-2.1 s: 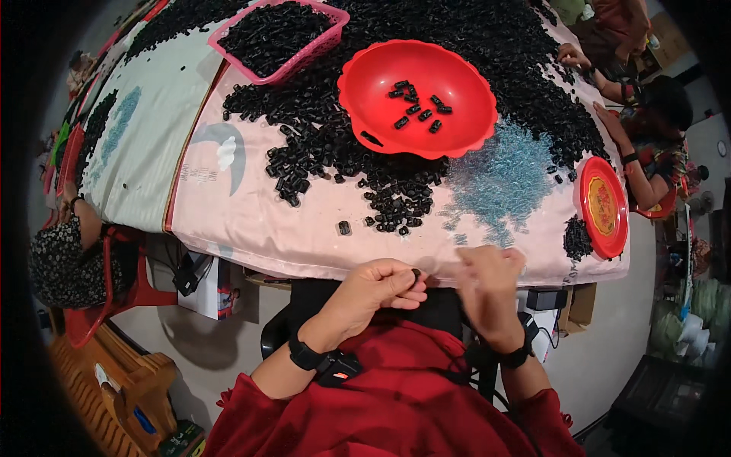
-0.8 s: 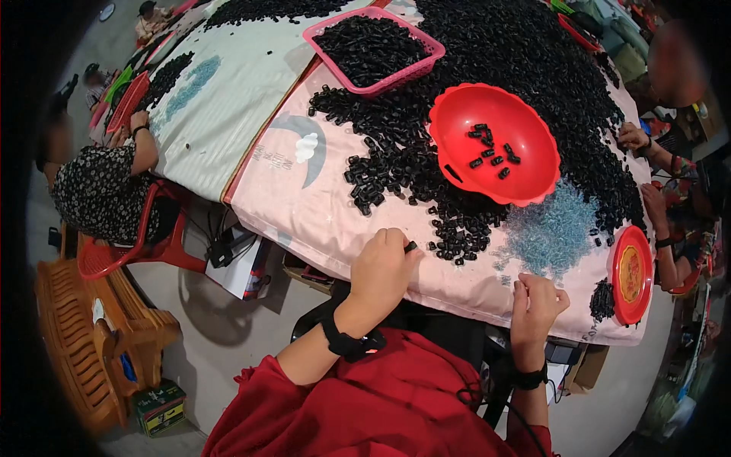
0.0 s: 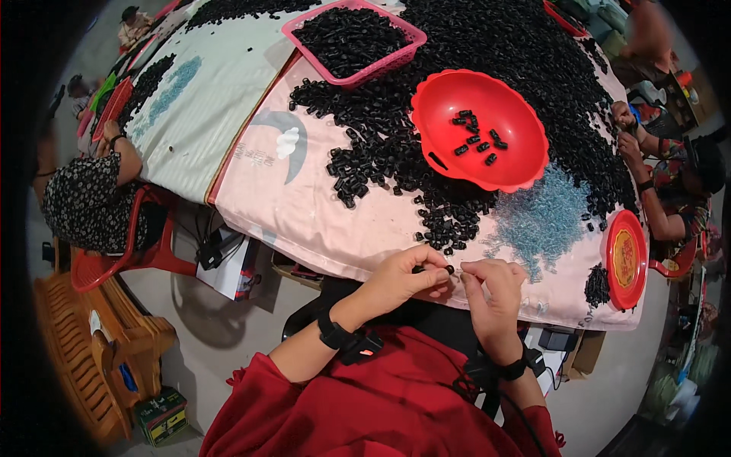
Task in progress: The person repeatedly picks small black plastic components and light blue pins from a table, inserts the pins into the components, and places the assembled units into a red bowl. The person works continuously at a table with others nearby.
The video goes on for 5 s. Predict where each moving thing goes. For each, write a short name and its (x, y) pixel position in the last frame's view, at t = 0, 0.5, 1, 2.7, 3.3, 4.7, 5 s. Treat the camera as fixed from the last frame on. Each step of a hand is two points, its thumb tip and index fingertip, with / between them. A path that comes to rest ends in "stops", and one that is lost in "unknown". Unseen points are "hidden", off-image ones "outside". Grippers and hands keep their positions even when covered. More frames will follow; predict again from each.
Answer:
black plastic component: (418, 270) (419, 269) (418, 273) (417, 305) (415, 306) hidden hidden
black plastic component: (449, 270) (449, 273) (448, 279) (448, 308) (445, 306) (443, 312) (442, 306)
small black cap: hidden hidden (466, 257) (457, 307) (452, 300) hidden hidden
left hand: (443, 272)/(445, 271) (444, 274)/(452, 269) (442, 283)/(449, 277) (441, 312)/(451, 305) (442, 311)/(450, 304) (440, 307)/(436, 324) (442, 309)/(440, 325)
right hand: (467, 276)/(466, 269) (457, 278)/(456, 272) (464, 269)/(464, 257) (462, 308)/(461, 298) (456, 306)/(456, 299) (430, 325)/(444, 319) (433, 329)/(442, 318)

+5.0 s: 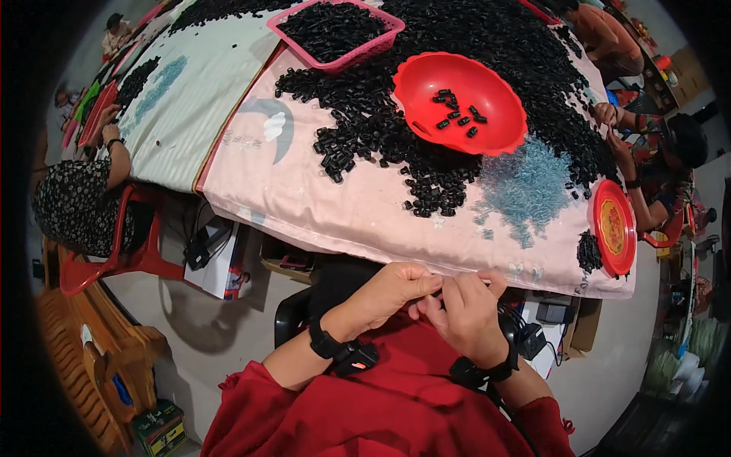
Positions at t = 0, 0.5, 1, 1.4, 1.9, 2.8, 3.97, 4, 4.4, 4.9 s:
black plastic component: (437, 275) (433, 266) (429, 271) (429, 270) (426, 266) (419, 261) (443, 117) (443, 117) hidden hidden
light blue pin: hidden hidden hidden hidden (493, 209) (483, 238) (490, 236) (489, 235) (482, 232) (481, 233)
left hand: (438, 278)/(437, 296) (428, 260)/(440, 265) (422, 255)/(437, 273) (423, 254)/(439, 272) (417, 247)/(437, 264) (406, 241)/(430, 262) (436, 105)/(433, 101) (430, 104)/(429, 101) (370, 177)/(370, 171) (399, 177)/(400, 171)
right hand: (430, 300)/(438, 285) (494, 244)/(496, 239) (502, 234)/(504, 231) (480, 212)/(479, 207) (500, 209)/(494, 207) (486, 238)/(483, 243) (499, 234)/(495, 237) (498, 234)/(494, 236) (490, 232)/(486, 236) (489, 233)/(486, 238)

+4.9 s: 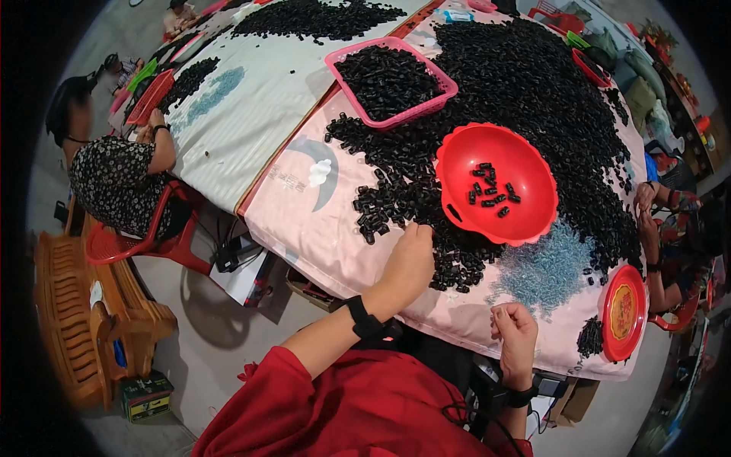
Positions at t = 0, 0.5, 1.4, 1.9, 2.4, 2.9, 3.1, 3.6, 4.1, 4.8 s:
black plastic component: hidden hidden hidden (428, 275) (434, 279) (451, 299) (458, 292) (453, 310) (452, 312) (447, 334)
light blue pin: (490, 308) (490, 309) hidden hidden hidden (469, 300) (472, 300) (461, 309) hidden hidden
left hand: (427, 243)/(429, 237) (438, 254)/(438, 247) (431, 276)/(422, 274) (438, 279)/(433, 271) (433, 284)/(433, 277) (449, 302)/(453, 300) (454, 297)/(458, 293) (447, 311)/(457, 308) (445, 311)/(455, 310) (440, 338)/(449, 335)
right hand: (497, 310)/(494, 313) (497, 311)/(493, 313) (461, 307)/(454, 283) (465, 298)/(461, 273) (476, 292)/(475, 276) (476, 305)/(477, 296) (480, 305)/(480, 296) (467, 315)/(466, 307) (456, 318)/(458, 309) (450, 298)/(454, 293)

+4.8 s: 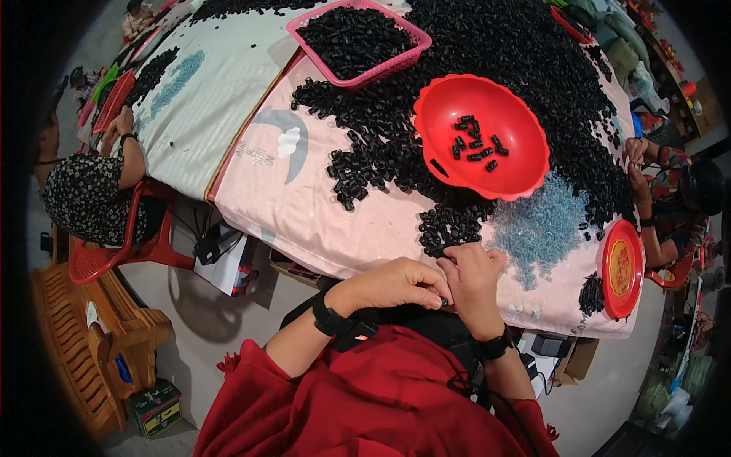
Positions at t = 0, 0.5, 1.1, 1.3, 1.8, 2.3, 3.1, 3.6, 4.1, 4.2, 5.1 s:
black plastic component: (443, 302) (445, 281) (447, 279) (447, 278) (449, 279) hidden hidden (446, 284) (445, 289) (444, 287) hidden
small black cap: hidden (469, 251) (455, 273) (453, 274) (452, 277) hidden hidden hidden hidden hidden hidden
left hand: (437, 307)/(446, 302) (440, 282)/(449, 281) (441, 280)/(449, 276) (441, 280)/(448, 277) (441, 282)/(447, 281) (448, 282)/(449, 293) (446, 299)/(443, 312) (444, 283)/(451, 284) (440, 285)/(448, 292) (438, 282)/(446, 291) (346, 174)/(341, 180)
right hand: (442, 262)/(447, 256) (465, 261)/(469, 249) (457, 278)/(457, 269) (455, 279)/(456, 269) (451, 290)/(454, 271) (444, 305)/(452, 279) (439, 315)/(451, 307) (502, 274)/(506, 268) (506, 272)/(509, 273) (508, 275)/(509, 275) (499, 270)/(498, 259)

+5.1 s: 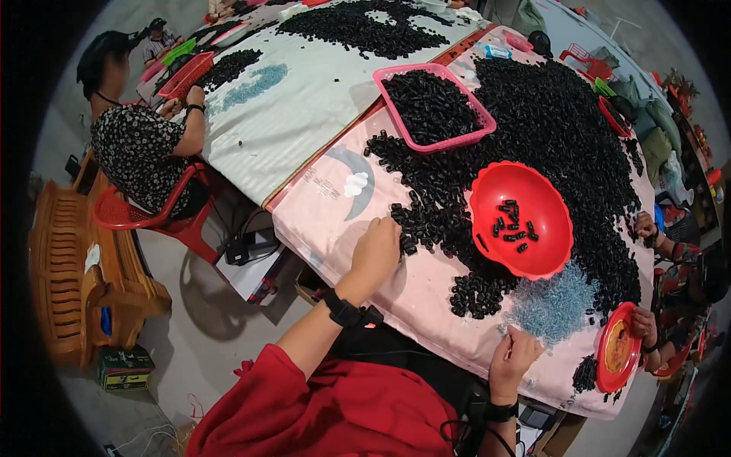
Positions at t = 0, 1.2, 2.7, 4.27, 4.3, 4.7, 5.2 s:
black plastic component: hidden hidden (439, 330) (446, 318) stops
black plastic component: hidden hidden (453, 326) (463, 327) (464, 326) (469, 330) (471, 332)
left hand: (398, 227)/(391, 230) (431, 254)/(422, 250) (451, 314)/(449, 326) (460, 330)/(465, 328) (460, 330)/(465, 327) (465, 329)/(469, 325) (470, 331)/(473, 328)
right hand: (508, 340)/(510, 329) (507, 343)/(509, 333) (521, 339)/(525, 319) (485, 338)/(488, 331) (486, 338)/(489, 330) (480, 338)/(483, 330) (481, 338)/(481, 328)

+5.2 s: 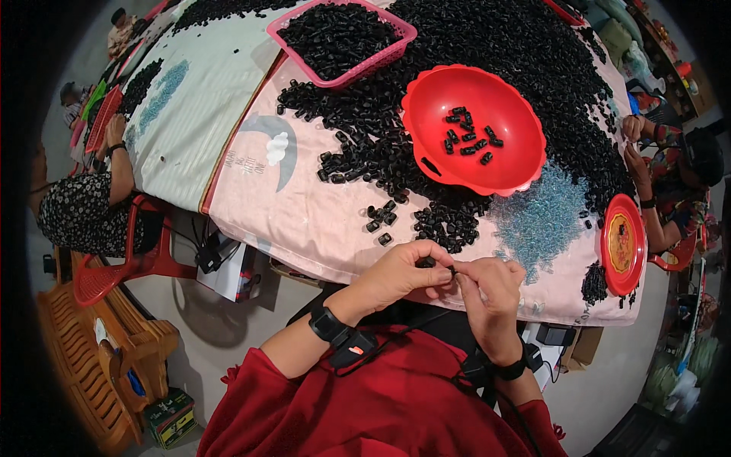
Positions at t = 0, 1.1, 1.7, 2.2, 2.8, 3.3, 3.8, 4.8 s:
black plastic component: (425, 263) hidden hidden (414, 264) (418, 276) (420, 280) stops
black plastic component: (451, 271) (406, 211) (408, 229) (439, 266) (443, 278) (449, 282) stops
small black cap: hidden hidden hidden (469, 258) (475, 280) (464, 282) (458, 281) (454, 283)
left hand: (449, 271)/(452, 265) (396, 214)/(404, 208) (400, 230)/(407, 223) (431, 269)/(443, 263) (438, 282)/(447, 278) (445, 289)/(452, 282) (447, 290)/(453, 284) (447, 289)/(449, 290)
right hand: (463, 277)/(459, 267) (427, 267)/(423, 254) (426, 260)/(427, 250) (474, 253)/(461, 251) (475, 281)/(467, 271) (468, 286)/(464, 275) (465, 280)/(461, 273) (454, 299)/(457, 279)

